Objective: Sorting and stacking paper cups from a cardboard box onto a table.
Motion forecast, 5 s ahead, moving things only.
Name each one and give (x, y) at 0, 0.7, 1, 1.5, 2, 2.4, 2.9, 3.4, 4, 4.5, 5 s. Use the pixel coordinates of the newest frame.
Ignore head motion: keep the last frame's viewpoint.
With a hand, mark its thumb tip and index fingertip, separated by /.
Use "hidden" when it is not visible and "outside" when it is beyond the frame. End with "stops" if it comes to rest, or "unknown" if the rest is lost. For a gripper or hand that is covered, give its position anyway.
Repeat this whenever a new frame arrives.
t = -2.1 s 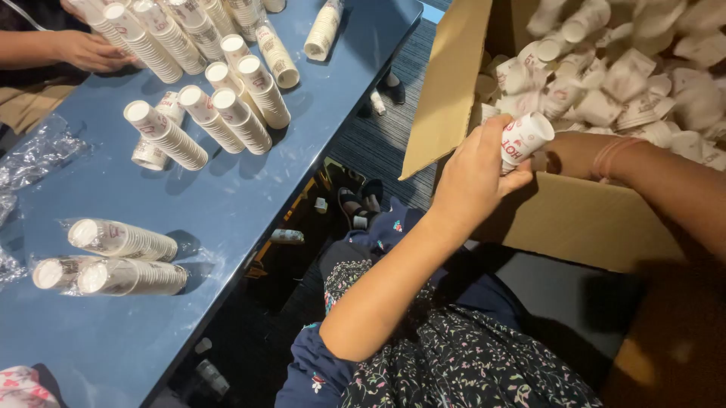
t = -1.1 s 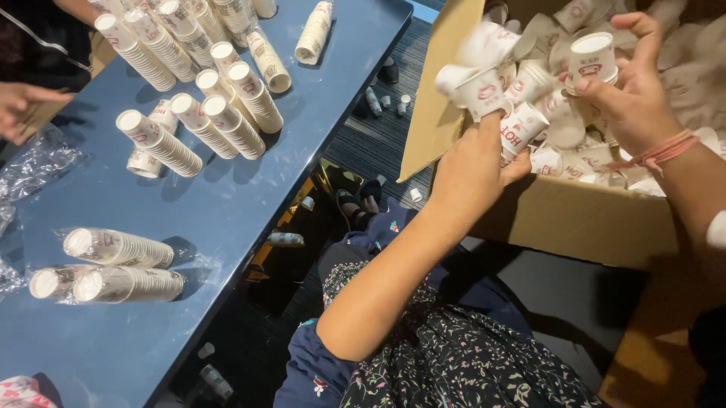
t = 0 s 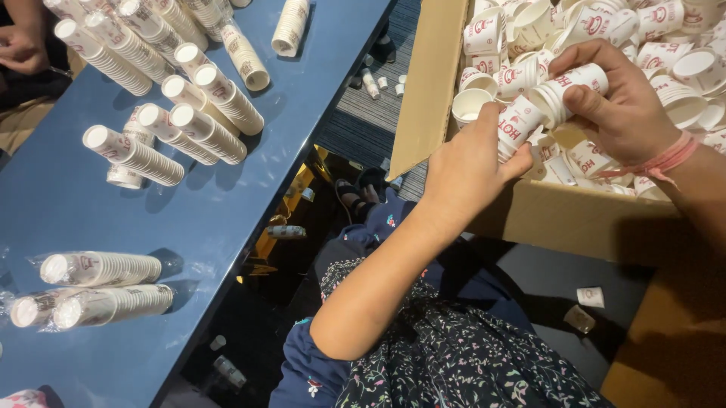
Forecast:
tall stack of paper cups: (516, 125) (518, 138) (524, 133) (520, 145) (504, 185) (498, 199) (496, 204) (497, 207) (494, 204) (504, 209) (493, 217)
few nested paper cups: (571, 93) (559, 112) (579, 95) (565, 116) (541, 163) (532, 180) (533, 188) (526, 197) (529, 191) (524, 204) hidden
left hand: (530, 149)/(496, 116) (541, 151)/(509, 100) (541, 152)/(506, 109) (548, 165)/(506, 118) (525, 198)/(492, 151) (519, 216)/(490, 165) (514, 216)/(495, 165) (508, 225)/(497, 183) (501, 219)/(491, 177) (501, 229)/(499, 166) (499, 239)/(481, 197)
right hand: (570, 91)/(559, 69) (551, 126)/(542, 101) (573, 109)/(565, 83) (563, 121)/(547, 102) (534, 171)/(524, 153) (536, 187)/(532, 169) (539, 195)/(529, 180) (524, 211)/(519, 201) (535, 203)/(541, 187) (517, 210)/(502, 198) (509, 198)/(509, 174)

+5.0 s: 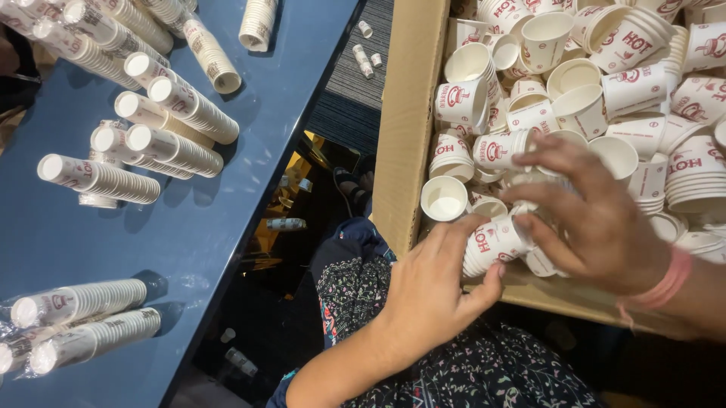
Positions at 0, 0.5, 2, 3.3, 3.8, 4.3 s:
tall stack of paper cups: (495, 244) (492, 225) (489, 238) (492, 240) (498, 252) (503, 225)
white paper cup with red print: hidden (583, 117) (539, 180) (510, 227) hidden hidden
left hand: (501, 270)/(480, 219) (498, 250)/(467, 200) (501, 266)/(463, 212) (510, 259)/(475, 201) (505, 276)/(476, 220) (515, 251)/(478, 194)
right hand: (512, 222)/(513, 191) (579, 125)/(610, 90) (564, 170)/(549, 158) (535, 238)/(493, 200) (514, 290)/(480, 285) (575, 130)/(584, 111)

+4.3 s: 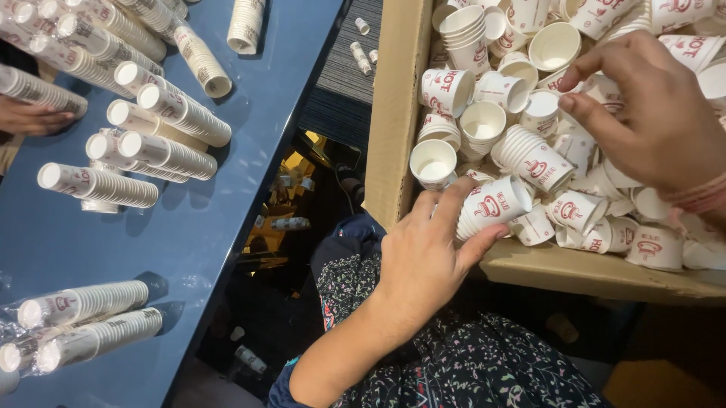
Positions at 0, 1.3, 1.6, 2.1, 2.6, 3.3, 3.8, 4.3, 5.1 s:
left hand: (504, 231)/(467, 179) (510, 232)/(472, 177) (508, 230)/(470, 176) (508, 233)/(472, 175) (508, 236)/(470, 181) (516, 250)/(474, 167) (509, 238)/(472, 183) (511, 238)/(474, 182) (512, 230)/(476, 173)
right hand: (562, 112)/(570, 93) (592, 56)/(609, 51) (563, 92)/(577, 61) (592, 54)/(613, 41) (523, 114)/(524, 71) (513, 223)/(487, 182) (577, 106)/(577, 74) (565, 94)/(514, 82) (562, 171)/(532, 113)

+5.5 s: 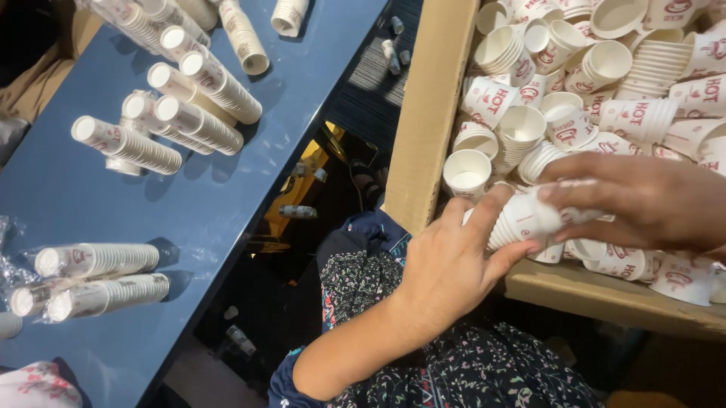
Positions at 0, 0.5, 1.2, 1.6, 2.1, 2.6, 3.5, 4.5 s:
tall stack of paper cups: (513, 222) (535, 248) (518, 235) (522, 258) (532, 261) (532, 254) (521, 275) (520, 263)
white paper cup with red print: hidden hidden (616, 199) (551, 260) hidden hidden hidden hidden
left hand: (536, 250)/(504, 188) (539, 285)/(516, 219) (533, 270)/(501, 203) (531, 296)/(506, 226) (536, 297)/(523, 236) (535, 290)/(524, 223) (522, 319)/(502, 252) (524, 302)/(509, 235)
right hand: (569, 242)/(539, 183) (596, 128)/(588, 100) (581, 216)/(579, 163) (542, 290)/(540, 250) (601, 211)/(572, 191) (551, 146)/(573, 106) (551, 309)/(529, 261) (583, 170)/(552, 170)

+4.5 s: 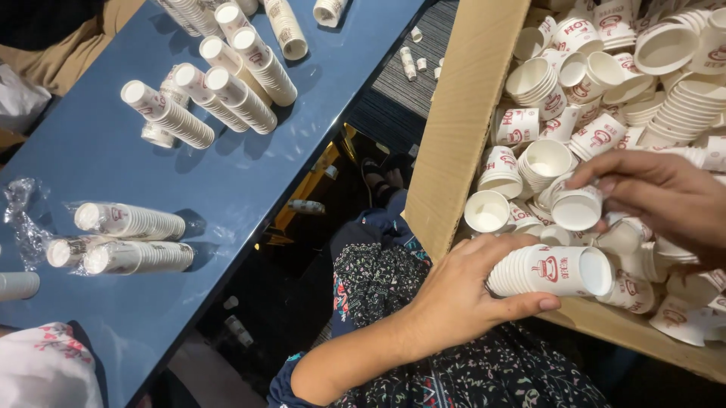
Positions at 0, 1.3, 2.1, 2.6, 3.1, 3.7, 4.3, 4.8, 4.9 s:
tall stack of paper cups: (549, 272) (527, 260) (480, 255) (527, 269) (534, 268) (555, 297) (554, 304) (538, 271) (538, 269)
few nested paper cups: hidden hidden hidden (532, 214) (514, 227) (518, 244) hidden hidden hidden
left hand: (553, 309)/(537, 244) (519, 287)/(519, 244) (465, 268)/(494, 238) (516, 290)/(524, 247) (533, 291)/(523, 246) (550, 332)/(537, 274) (544, 331)/(539, 286) (539, 289)/(529, 253) (540, 286)/(527, 253)
right hand: (608, 190)/(575, 187) (589, 241)/(560, 198) (527, 265)/(493, 228) (566, 232)/(552, 228) (562, 258)/(544, 242) (556, 268)/(556, 258) (534, 299)/(502, 239) (656, 217)/(630, 182) (646, 216)/(635, 189)

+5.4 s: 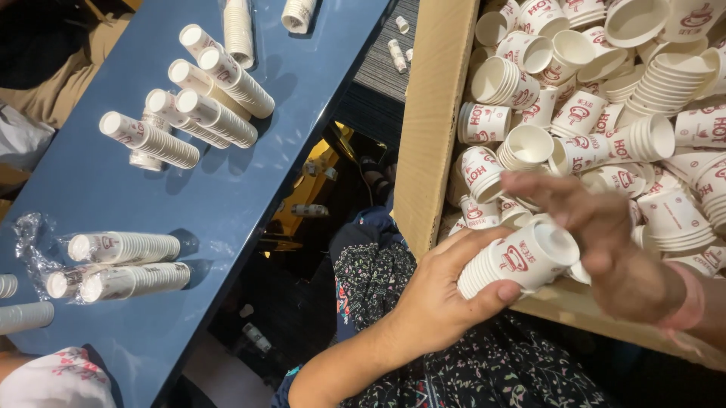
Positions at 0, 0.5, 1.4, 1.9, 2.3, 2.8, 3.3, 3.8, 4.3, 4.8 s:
tall stack of paper cups: (517, 261) (509, 253) (501, 251) (504, 249) (502, 248) (497, 245) (519, 260) (261, 270) (151, 191) (137, 174)
short stack of paper cups: (639, 141) (594, 136) (636, 149) (630, 142) hidden hidden hidden hidden hidden hidden
white paper cup with red print: hidden hidden hidden hidden (630, 130) (643, 129) (536, 251) hidden hidden hidden
left hand: (516, 291)/(509, 242) (511, 278)/(506, 227) (505, 275)/(490, 225) (505, 276)/(489, 223) (504, 273)/(490, 225) (500, 271)/(486, 220) (525, 291)/(502, 229) (246, 299)/(271, 223) (174, 187)/(135, 193) (175, 178)/(131, 178)
right hand: (584, 246)/(567, 219) (582, 165)/(585, 102) (628, 151)/(655, 85) (562, 234)/(578, 186) (628, 155)/(610, 125) (654, 132)/(657, 78) (562, 278)/(516, 214) (510, 336)/(477, 244) (475, 310)/(448, 272) (483, 299)/(456, 272)

